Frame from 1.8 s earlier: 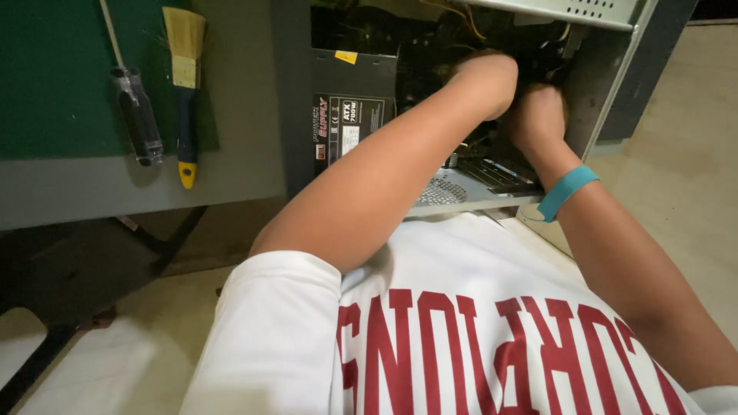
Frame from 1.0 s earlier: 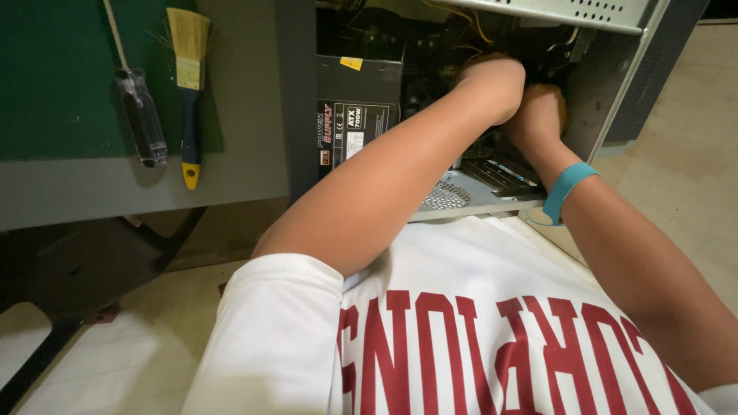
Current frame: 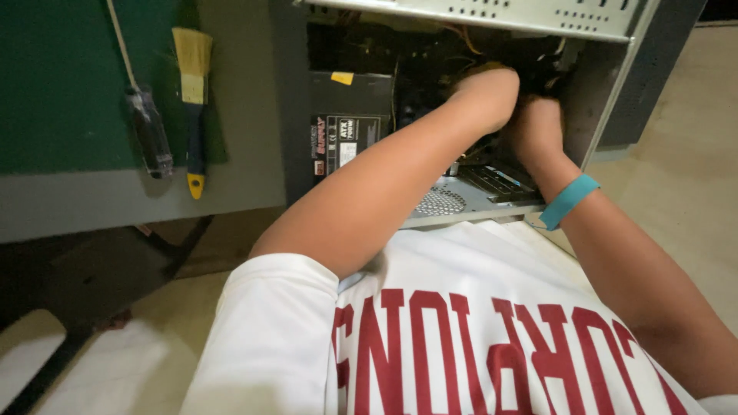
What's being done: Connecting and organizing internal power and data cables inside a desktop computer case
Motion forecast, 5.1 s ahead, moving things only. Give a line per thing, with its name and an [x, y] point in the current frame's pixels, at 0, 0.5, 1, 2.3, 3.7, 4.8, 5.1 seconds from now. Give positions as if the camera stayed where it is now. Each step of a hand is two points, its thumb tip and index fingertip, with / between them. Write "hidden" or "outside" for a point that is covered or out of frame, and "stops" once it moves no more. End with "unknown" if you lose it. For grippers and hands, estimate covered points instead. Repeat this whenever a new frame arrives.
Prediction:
left hand: [491, 108]/[502, 107] [479, 101]/[483, 100] [473, 108]/[483, 102] [518, 178]/[482, 165] [480, 196]/[489, 189] [477, 198]/[486, 194] [474, 198]/[485, 192]
right hand: [519, 109]/[515, 117] [509, 113]/[504, 108] [515, 107]/[504, 103] [513, 121]/[520, 122] [504, 115]/[505, 120] [506, 114]/[507, 113] [513, 117]/[515, 114]

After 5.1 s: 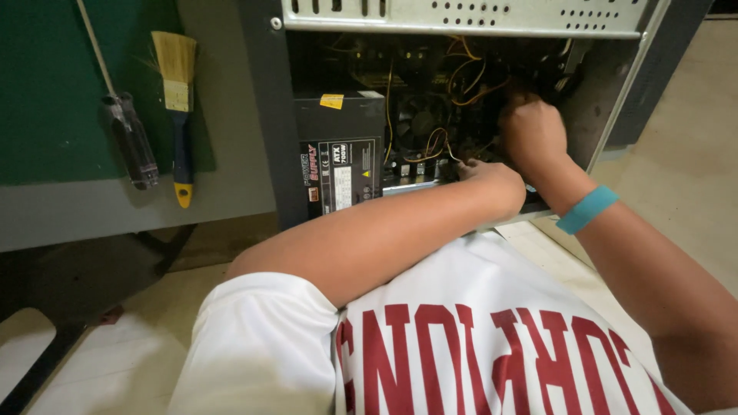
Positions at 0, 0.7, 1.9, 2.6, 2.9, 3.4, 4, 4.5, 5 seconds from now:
multicolored wire bundle with black connectors: [519, 90] [524, 98] [540, 107] [516, 100] [514, 100] [515, 104] [500, 116] [529, 122] [526, 152]
left hand: [478, 207]/[489, 199] [486, 202]/[492, 201] [535, 110]/[517, 114] [510, 110]/[510, 84] [502, 119]/[515, 98] [514, 130]/[511, 111] [483, 144]/[479, 155] [493, 135]/[498, 145] [511, 156]/[515, 151]
right hand: [517, 116]/[518, 113] [531, 132]/[538, 135] [531, 154]/[527, 147] [511, 147]/[514, 140] [532, 98]/[549, 95] [539, 83]/[549, 72] [534, 70]/[542, 61] [570, 136]/[556, 135] [520, 163]/[510, 147]

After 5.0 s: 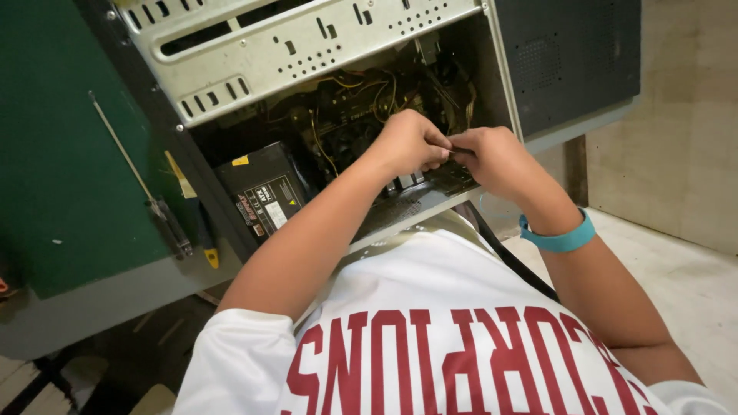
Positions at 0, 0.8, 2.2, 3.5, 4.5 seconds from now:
multicolored wire bundle with black connectors: [459, 145] [444, 139] [452, 161] [453, 140] [479, 74]
left hand: [445, 154]/[450, 148] [434, 144]/[437, 125] [440, 170]/[441, 164] [442, 147]/[445, 143] [362, 100]/[375, 101]
right hand: [457, 156]/[444, 146] [449, 141]/[450, 135] [451, 166]/[451, 164] [458, 138]/[451, 131] [479, 107]/[471, 106]

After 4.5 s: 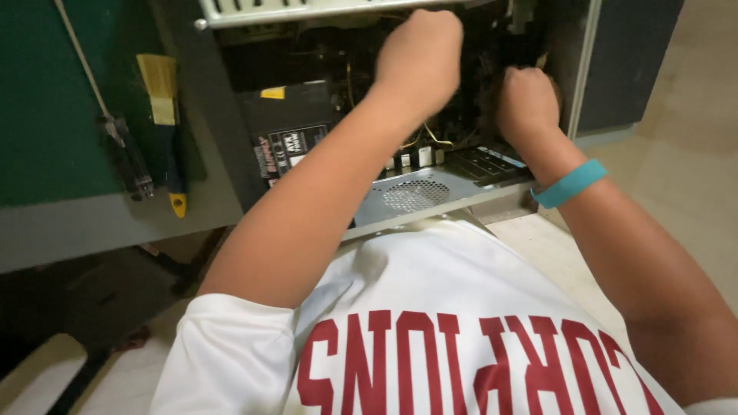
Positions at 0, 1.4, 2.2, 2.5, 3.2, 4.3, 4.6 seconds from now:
multicolored wire bundle with black connectors: [533, 63] [526, 52] [529, 54] [526, 60] [503, 82] [499, 83] [499, 88]
left hand: [425, 58]/[438, 64] [439, 83]/[461, 83] [438, 88]/[454, 93] [442, 86]/[459, 87] [446, 102]/[451, 113] [470, 92]/[464, 105] [469, 88]/[461, 99]
right hand: [521, 99]/[512, 96] [505, 89]/[509, 100] [495, 99]/[503, 101] [486, 103]/[498, 106] [576, 125]/[559, 120] [483, 144]/[471, 143] [499, 138]/[504, 144]

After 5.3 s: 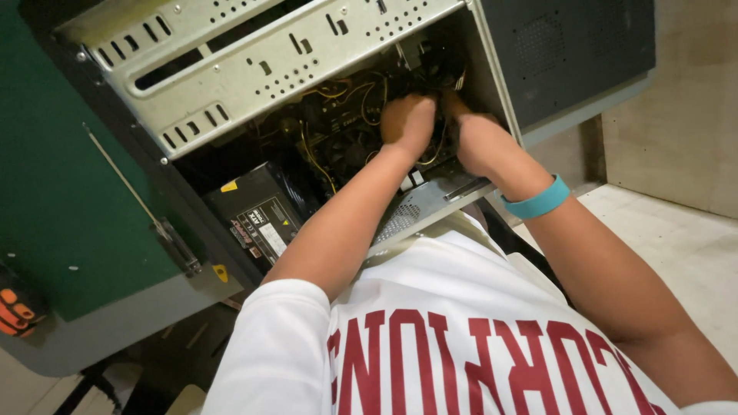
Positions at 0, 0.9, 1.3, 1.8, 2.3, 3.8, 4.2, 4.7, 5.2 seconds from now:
left hand: [428, 106]/[427, 119] [419, 118]/[418, 126] [421, 139]/[418, 135] [419, 146]/[420, 136] [416, 142]/[420, 127] [421, 137]/[422, 120] [418, 133]/[417, 124] [416, 136]/[418, 120] [424, 131]/[427, 114]
right hand: [459, 142]/[456, 121] [441, 118]/[456, 110] [442, 117]/[457, 108] [438, 113]/[453, 103] [439, 99]/[448, 97] [443, 91]/[453, 103] [443, 89]/[444, 68] [454, 88]/[457, 98] [452, 117]/[457, 119]

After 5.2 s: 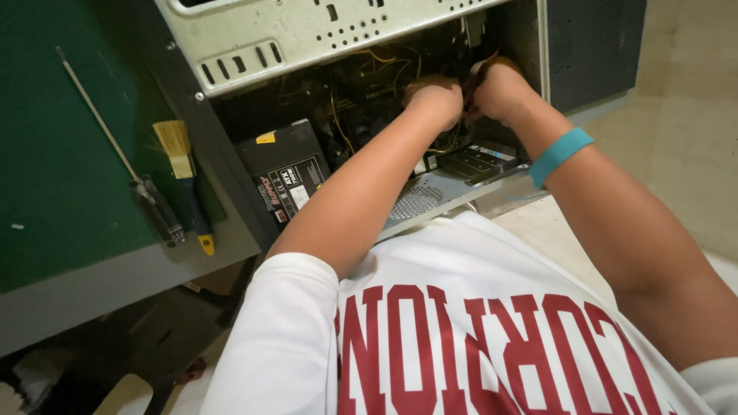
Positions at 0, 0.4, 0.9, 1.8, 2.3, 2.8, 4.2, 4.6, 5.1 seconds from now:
multicolored wire bundle with black connectors: [473, 74] [470, 80] [472, 79] [472, 82] [471, 82] [472, 82] [487, 87] [488, 87] [493, 92]
left hand: [443, 119]/[445, 103] [436, 110]/[441, 103] [450, 115]/[445, 103] [446, 87]/[441, 91] [449, 87]/[441, 91] [445, 88]/[440, 84] [481, 102]/[490, 86] [479, 104]/[488, 90] [484, 100]/[491, 95]
right hand: [471, 108]/[475, 111] [483, 109]/[485, 111] [478, 107]/[472, 104] [471, 105]/[469, 107] [469, 109]/[471, 109] [469, 109]/[474, 105] [498, 100]/[499, 89] [493, 100]/[497, 81] [500, 95]/[503, 91]

